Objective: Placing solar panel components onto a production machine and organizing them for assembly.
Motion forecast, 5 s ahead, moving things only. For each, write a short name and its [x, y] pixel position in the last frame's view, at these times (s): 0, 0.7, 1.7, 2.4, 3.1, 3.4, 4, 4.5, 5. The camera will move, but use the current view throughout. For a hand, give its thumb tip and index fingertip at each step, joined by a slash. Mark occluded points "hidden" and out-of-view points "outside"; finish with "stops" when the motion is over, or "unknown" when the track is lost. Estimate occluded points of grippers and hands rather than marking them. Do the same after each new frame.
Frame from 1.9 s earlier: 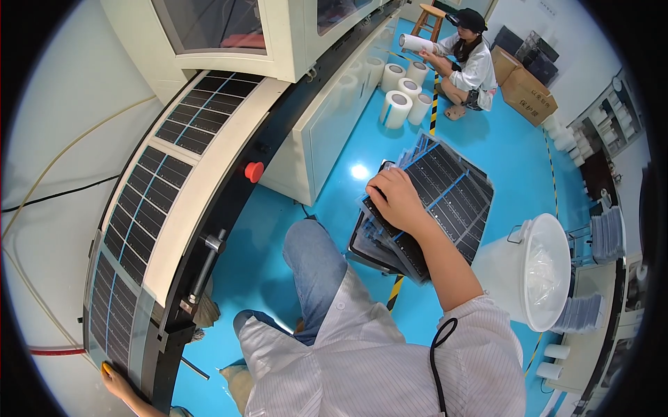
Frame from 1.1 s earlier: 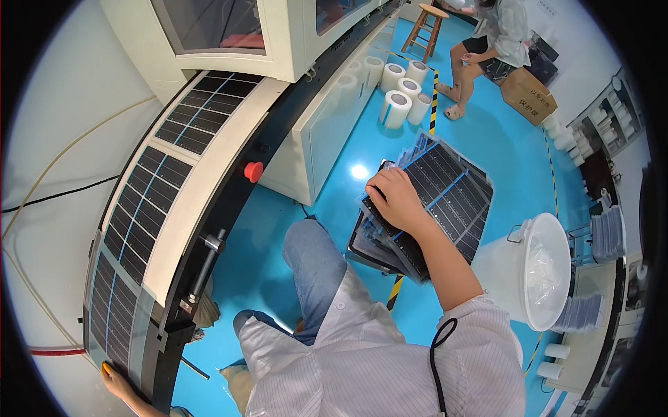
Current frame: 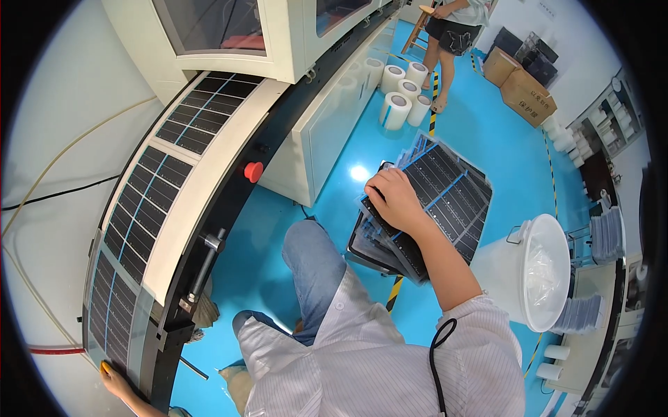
right hand: [370, 190]/[371, 188] [370, 189]/[372, 189] [380, 185]/[381, 184] [379, 181]/[381, 178] [375, 188]/[377, 186] [374, 189]/[376, 188] stops

